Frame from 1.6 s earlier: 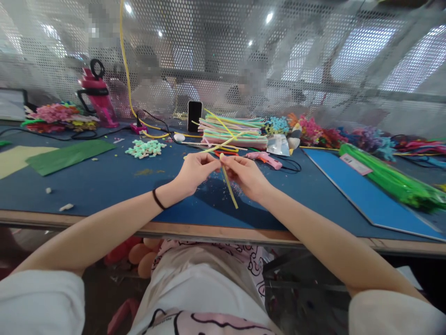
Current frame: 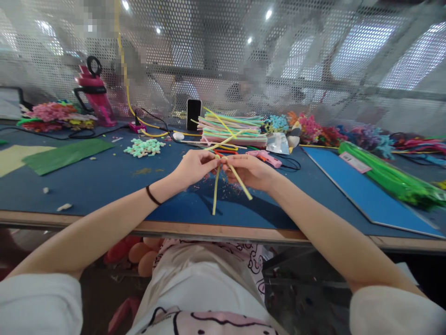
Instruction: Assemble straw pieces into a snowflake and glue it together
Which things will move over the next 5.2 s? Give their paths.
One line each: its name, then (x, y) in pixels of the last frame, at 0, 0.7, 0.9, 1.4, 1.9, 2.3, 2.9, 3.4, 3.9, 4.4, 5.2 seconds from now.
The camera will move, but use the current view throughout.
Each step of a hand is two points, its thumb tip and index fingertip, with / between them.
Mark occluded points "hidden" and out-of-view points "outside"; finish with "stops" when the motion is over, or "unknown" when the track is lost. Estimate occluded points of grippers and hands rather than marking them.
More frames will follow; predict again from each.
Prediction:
yellow pipe cleaner: (222, 164) (221, 171) (222, 171) (221, 173) (212, 188) (219, 173) (225, 177) (220, 170) (216, 166) (216, 163) (223, 153)
left hand: (223, 162)/(221, 167) (227, 165)/(222, 170) (228, 166)/(224, 170) (224, 168)/(220, 172) (219, 172)/(214, 174) (223, 165)/(218, 171) (225, 170)/(220, 176) (221, 159)/(218, 163) (220, 156)/(214, 164) (213, 154)/(206, 161) (218, 154)/(220, 153)
right hand: (226, 162)/(223, 164) (222, 166)/(223, 159) (224, 164)/(225, 165) (226, 164)/(225, 167) (219, 172)/(230, 175) (225, 169)/(223, 172) (228, 169)/(233, 177) (217, 163)/(222, 171) (214, 171)/(219, 164) (224, 163)/(221, 165) (224, 158)/(221, 155)

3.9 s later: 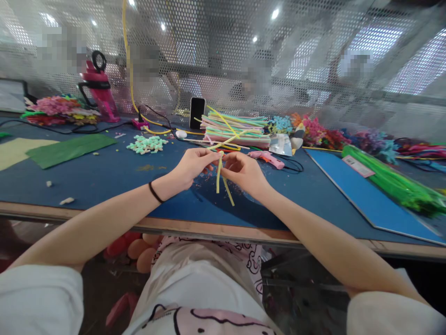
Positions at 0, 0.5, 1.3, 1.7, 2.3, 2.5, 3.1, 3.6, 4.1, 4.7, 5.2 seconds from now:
yellow pipe cleaner: (220, 165) (219, 162) (227, 152) (221, 149) (219, 152) (226, 161) (233, 158) (233, 162) (231, 167) (233, 166) (229, 177)
left hand: (223, 155)/(217, 163) (216, 153)/(210, 160) (222, 153)/(223, 152) (221, 143)/(216, 149) (220, 153)/(225, 150) (228, 161)/(228, 149) (230, 166)/(226, 153) (226, 168)/(227, 159) (230, 168)/(228, 166) (228, 164)/(228, 165) (231, 167)/(229, 169)
right hand: (217, 170)/(222, 163) (227, 162)/(224, 164) (227, 157)/(225, 154) (224, 169)/(216, 154) (239, 153)/(223, 167) (225, 159)/(223, 163) (230, 156)/(237, 164) (232, 165)/(238, 166) (232, 171)/(237, 172) (232, 167)/(241, 171) (228, 176)/(237, 177)

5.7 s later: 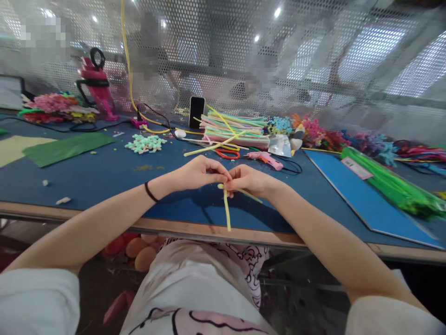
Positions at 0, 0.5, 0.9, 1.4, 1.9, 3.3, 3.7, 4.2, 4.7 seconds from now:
yellow pipe cleaner: (225, 191) (227, 162) (224, 164) (222, 165) (223, 172) (222, 164) (220, 159) (221, 163) (222, 165)
left hand: (229, 182)/(229, 182) (229, 169)/(225, 171) (229, 176)/(227, 177) (223, 162)/(222, 165) (224, 164)/(224, 166) (225, 162)/(222, 167) (222, 157)/(220, 163) (224, 160)/(219, 165) (227, 163)/(222, 169)
right hand: (224, 190)/(225, 189) (226, 163)/(229, 165) (224, 163)/(225, 166) (222, 165)/(223, 170) (221, 168)/(223, 173) (226, 163)/(230, 170) (227, 161)/(223, 162) (222, 164)/(225, 165) (223, 164)/(223, 161)

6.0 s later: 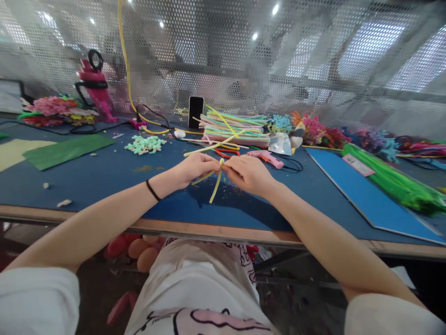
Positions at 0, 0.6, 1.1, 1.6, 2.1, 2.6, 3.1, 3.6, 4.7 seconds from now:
yellow pipe cleaner: (221, 167) (222, 161) (223, 162) (223, 161) (225, 161) (226, 160) (226, 155) (225, 161) (224, 164)
left hand: (222, 168)/(218, 173) (225, 161)/(218, 164) (222, 156)/(220, 158) (225, 159)/(221, 162) (224, 159)/(222, 158) (226, 159)/(224, 159) (226, 157)/(219, 165) (219, 163)/(224, 158) (219, 167)/(224, 163)
right hand: (225, 171)/(223, 174) (223, 157)/(225, 166) (221, 162)/(221, 162) (221, 161)/(224, 170) (223, 159)/(223, 162) (227, 158)/(225, 161) (219, 163)/(221, 162) (223, 161)/(227, 164) (221, 164)/(225, 167)

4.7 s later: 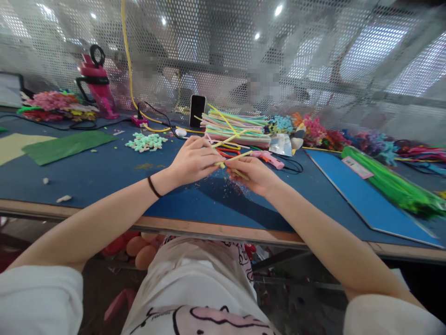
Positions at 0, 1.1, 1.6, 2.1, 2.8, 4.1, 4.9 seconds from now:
left hand: (220, 166)/(225, 163) (222, 158)/(218, 163) (227, 162)/(223, 165) (225, 166)/(220, 168) (229, 167)/(219, 174) (227, 161)/(223, 165) (222, 160)/(217, 166)
right hand: (223, 163)/(226, 166) (224, 163)/(225, 161) (227, 162)/(227, 164) (224, 166)/(226, 169) (234, 148)/(228, 166) (226, 159)/(226, 161) (221, 164)/(223, 169)

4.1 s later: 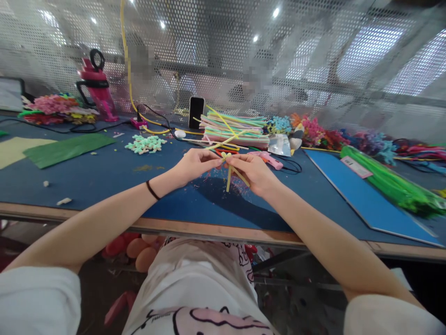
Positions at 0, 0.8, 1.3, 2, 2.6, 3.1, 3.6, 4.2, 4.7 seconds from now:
yellow pipe cleaner: (229, 163) (225, 165) (224, 164) (222, 170) (220, 164) (221, 160) (223, 160) (220, 174) (219, 157)
left hand: (225, 162)/(222, 166) (221, 161)/(216, 167) (221, 159)/(218, 165) (223, 169)/(220, 171) (225, 165)/(218, 167) (220, 159)/(221, 158) (222, 160)/(221, 162) (218, 175)/(214, 175) (219, 154)/(218, 159)
right hand: (224, 160)/(224, 162) (219, 165)/(222, 170) (221, 161)/(222, 164) (222, 165)/(229, 173) (219, 169)/(226, 175) (225, 160)/(225, 161) (224, 164)/(225, 163) (222, 175)/(219, 176) (225, 167)/(218, 171)

